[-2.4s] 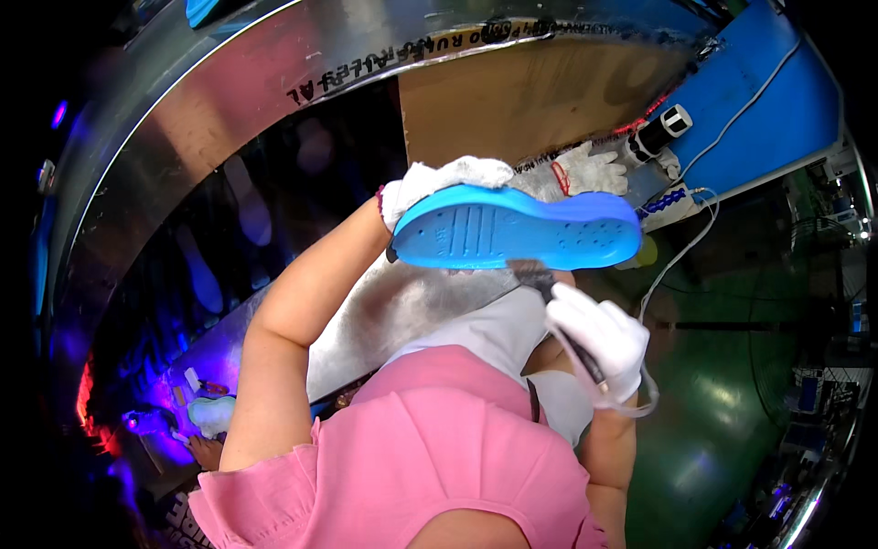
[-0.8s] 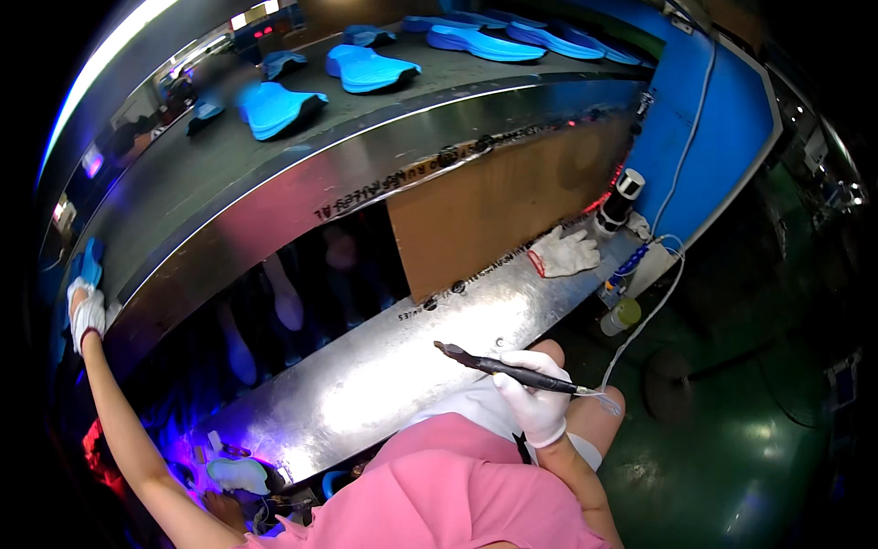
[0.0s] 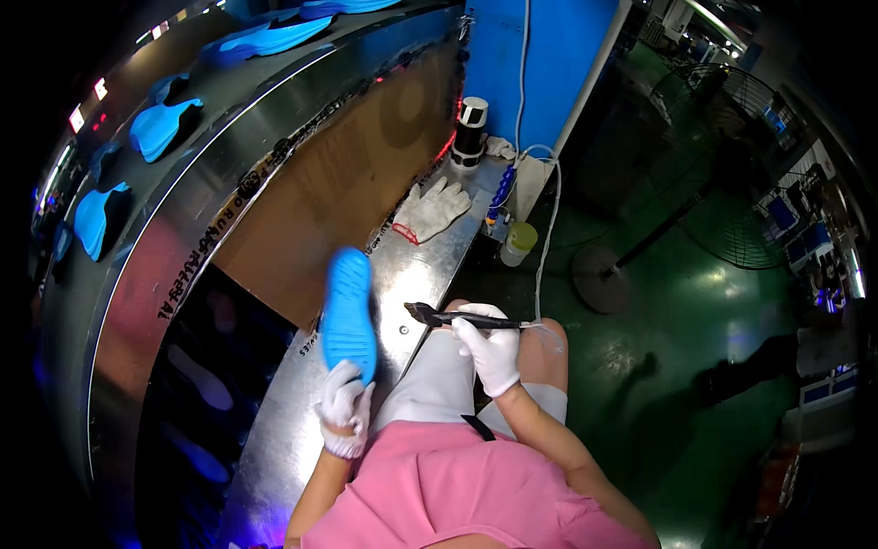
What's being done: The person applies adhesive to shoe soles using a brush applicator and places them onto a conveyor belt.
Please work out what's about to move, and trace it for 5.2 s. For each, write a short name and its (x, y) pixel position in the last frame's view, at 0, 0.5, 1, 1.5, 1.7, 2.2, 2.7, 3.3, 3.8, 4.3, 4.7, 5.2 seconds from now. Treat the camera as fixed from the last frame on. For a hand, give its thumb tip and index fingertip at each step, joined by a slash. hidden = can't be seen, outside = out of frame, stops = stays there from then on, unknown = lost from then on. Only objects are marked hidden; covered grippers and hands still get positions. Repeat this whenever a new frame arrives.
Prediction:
black adhesive brush with feed tube: (466, 320) (397, 319) (415, 338) (393, 395) (388, 361) (393, 371) (397, 388) (407, 381) (426, 366) (449, 385) (410, 367) (396, 382)
blue shoe sole: (348, 316) (377, 310) (384, 311) (375, 304) (367, 305) (381, 317) (396, 341) (388, 338) (381, 314) (246, 310) (61, 308) (61, 308)
left hand: (371, 389)/(361, 388) (346, 330)/(390, 318) (365, 336)/(414, 324) (338, 330)/(400, 316) (333, 333)/(377, 315) (310, 315)/(369, 308) (363, 353)/(373, 330) (344, 323)/(356, 301) (306, 285)/(343, 294) (143, 379)/(215, 329) unknown
right hand: (455, 320)/(458, 310) (385, 321)/(389, 315) (391, 341)/(394, 326) (387, 396)/(383, 385) (394, 372)/(390, 372) (386, 385)/(385, 370) (391, 401)/(373, 391) (414, 388)/(395, 376) (427, 375)/(414, 362) (426, 406)/(427, 379) (403, 383)/(399, 361) (390, 397)/(381, 376)

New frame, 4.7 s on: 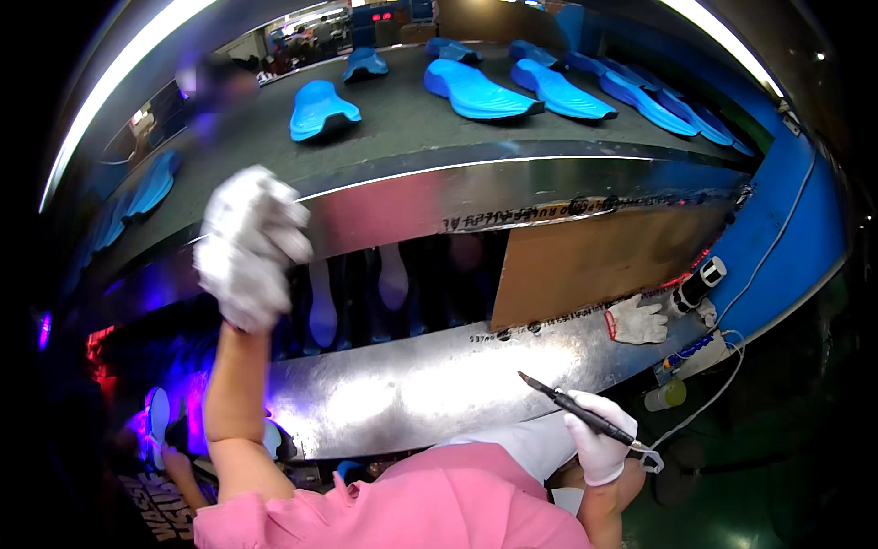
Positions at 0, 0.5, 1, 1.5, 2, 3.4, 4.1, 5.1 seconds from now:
black adhesive brush with feed tube: (579, 410) (558, 412) (566, 406) (626, 424) (565, 372) (546, 431) (549, 452) (600, 450)
blue shoe sole: (155, 185) (156, 177) (156, 191) (525, 332) (542, 359) (580, 383) (578, 393) (569, 359)
left hand: (250, 194)/(272, 173) (139, 210)/(128, 200) (167, 202)/(162, 202) (495, 421)/(503, 415) (511, 353)/(547, 377) (553, 338)/(577, 364) (553, 363)/(575, 363) (528, 330)/(533, 341)
right hand: (562, 417)/(576, 401) (541, 419)/(554, 400) (548, 412)/(561, 395) (621, 418)/(627, 410) (553, 371)/(560, 369) (530, 429)/(533, 413) (554, 458)/(551, 441) (585, 447)/(597, 436)

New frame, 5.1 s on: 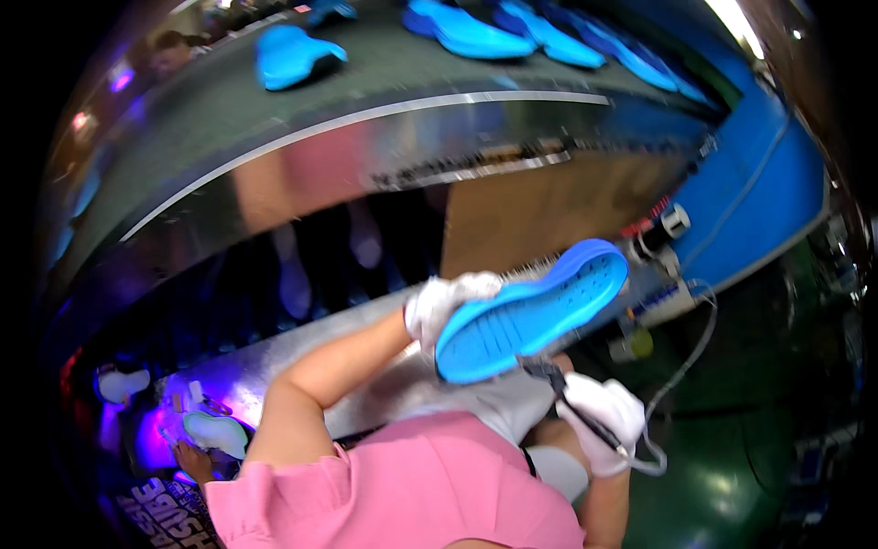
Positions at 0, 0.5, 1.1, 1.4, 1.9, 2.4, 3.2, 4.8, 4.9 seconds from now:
black adhesive brush with feed tube: (576, 409) (551, 397) (518, 381) (529, 384) (540, 394) (569, 380) (524, 321) (503, 407) (509, 397)
blue shoe sole: (532, 313) (222, 3) (251, 30) stops
blue shoe sole: hidden (78, 184) (89, 178) (95, 176) (142, 112) (228, 49) (494, 316) (518, 351) (519, 351)
left hand: (489, 286)/(494, 297) (191, 74)/(179, 52) (89, 192)/(85, 200) (100, 188)/(100, 183) (140, 121)/(139, 122) (189, 167)/(188, 150) (466, 307)/(507, 325) (513, 299)/(514, 312) (516, 301)/(517, 313)
right hand: (560, 407)/(572, 395) (528, 407)/(548, 392) (501, 392)/(512, 372) (511, 392)/(522, 372) (524, 397)/(536, 383) (558, 383)/(570, 370) (507, 323)/(516, 321) (491, 412)/(484, 392) (498, 406)/(491, 386)

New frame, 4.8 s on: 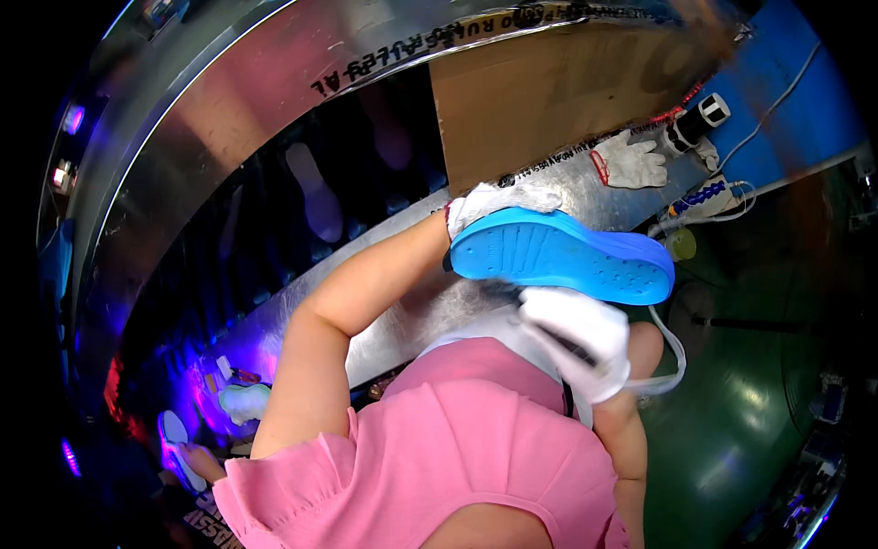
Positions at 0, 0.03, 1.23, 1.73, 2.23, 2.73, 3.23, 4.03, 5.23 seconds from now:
black adhesive brush with feed tube: (549, 327) (555, 315) (584, 347) (577, 325) (573, 326) (535, 327) (654, 283) (559, 249) (521, 334)
blue shoe sole: (560, 257) (561, 257) (478, 197) (88, 100) (164, 37) (190, 1) stops
blue shoe sole: hidden hidden hidden hidden hidden (75, 235) (210, 147) (528, 223) (572, 247)
left hand: (548, 197)/(551, 211) (552, 199)/(553, 212) (397, 147)/(494, 143) (102, 184)/(155, 111) (147, 30)/(156, 16) (75, 251)/(71, 254) (255, 290)/(251, 281) (490, 221)/(543, 237) (526, 194)/(563, 228)
right hand: (535, 333)/(525, 311) (542, 325)/(534, 304) (563, 346)/(580, 333) (555, 336)/(575, 319) (548, 335)/(568, 313) (517, 331)/(528, 312) (645, 279)/(651, 267) (545, 252)/(552, 251) (527, 333)/(521, 316)

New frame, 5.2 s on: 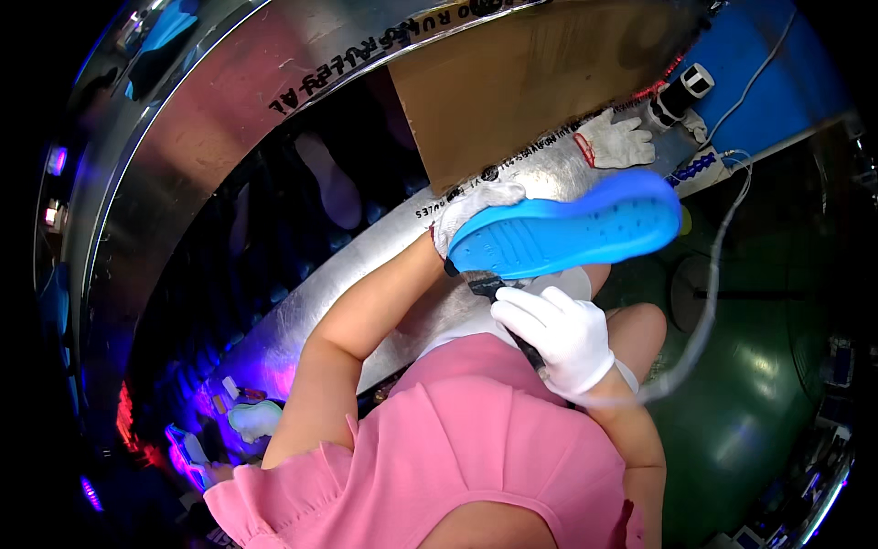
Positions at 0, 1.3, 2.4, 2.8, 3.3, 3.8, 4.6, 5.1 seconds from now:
black adhesive brush with feed tube: (516, 323) (568, 323) (613, 317) (575, 291) (596, 277) (608, 257) (525, 291) (553, 282)
blue shoe sole: (562, 229) (534, 214) hidden (137, 34) stops
blue shoe sole: hidden hidden hidden (54, 306) hidden (504, 233) (529, 217) (533, 223)
left hand: (510, 179)/(552, 211) (497, 171)/(524, 170) unknown
right hand: (522, 321)/(514, 304) (581, 331)/(570, 295) (605, 336)/(622, 298) (558, 302)/(571, 279) (589, 283)/(594, 263) (601, 253)/(604, 245) (528, 278)/(532, 262) (537, 280)/(546, 268)

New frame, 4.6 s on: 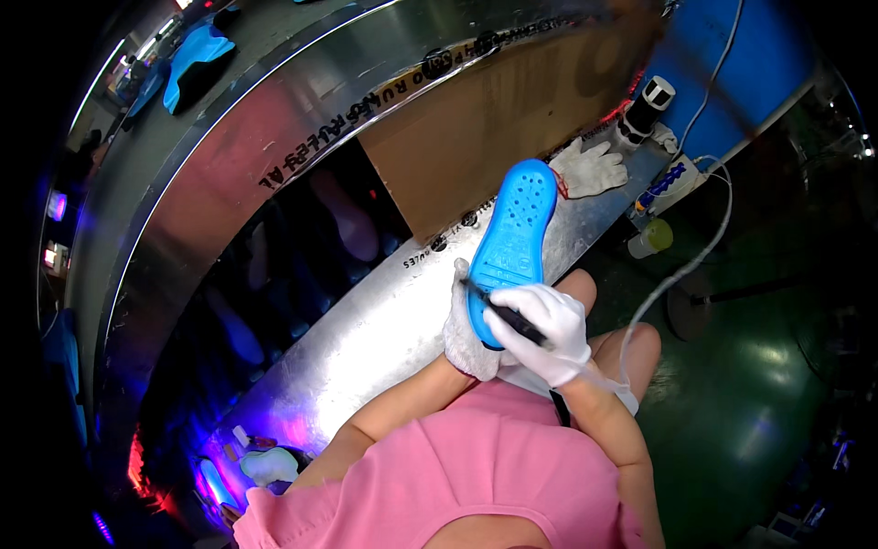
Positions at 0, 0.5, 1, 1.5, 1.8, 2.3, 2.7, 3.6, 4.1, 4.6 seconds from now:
black adhesive brush with feed tube: (510, 317) (534, 306) (554, 310) (522, 363) (532, 349) (557, 356) (553, 359) (559, 331) (539, 342) (517, 346)
blue shoe sole: (512, 250) (514, 255) (501, 237) (542, 271) (538, 289) (530, 275) (498, 247) (87, 198) (97, 165) (115, 144)
left hand: (455, 270)/(511, 262) (445, 266)/(517, 268) (435, 240)/(512, 235) (469, 213)/(530, 236) (504, 254)/(518, 250) (501, 231)/(514, 226) (460, 199)/(476, 208) (77, 332)/(82, 291) (119, 165)/(116, 139) (80, 363)/(83, 365)
right hand: (512, 305)/(513, 290) (519, 306)/(525, 294) (522, 322)/(532, 308) (514, 360)/(505, 346) (521, 357)/(513, 342) (553, 356)/(538, 340) (564, 347)/(549, 337) (545, 344)/(556, 323) (528, 351)/(535, 333) (505, 355)/(511, 337)

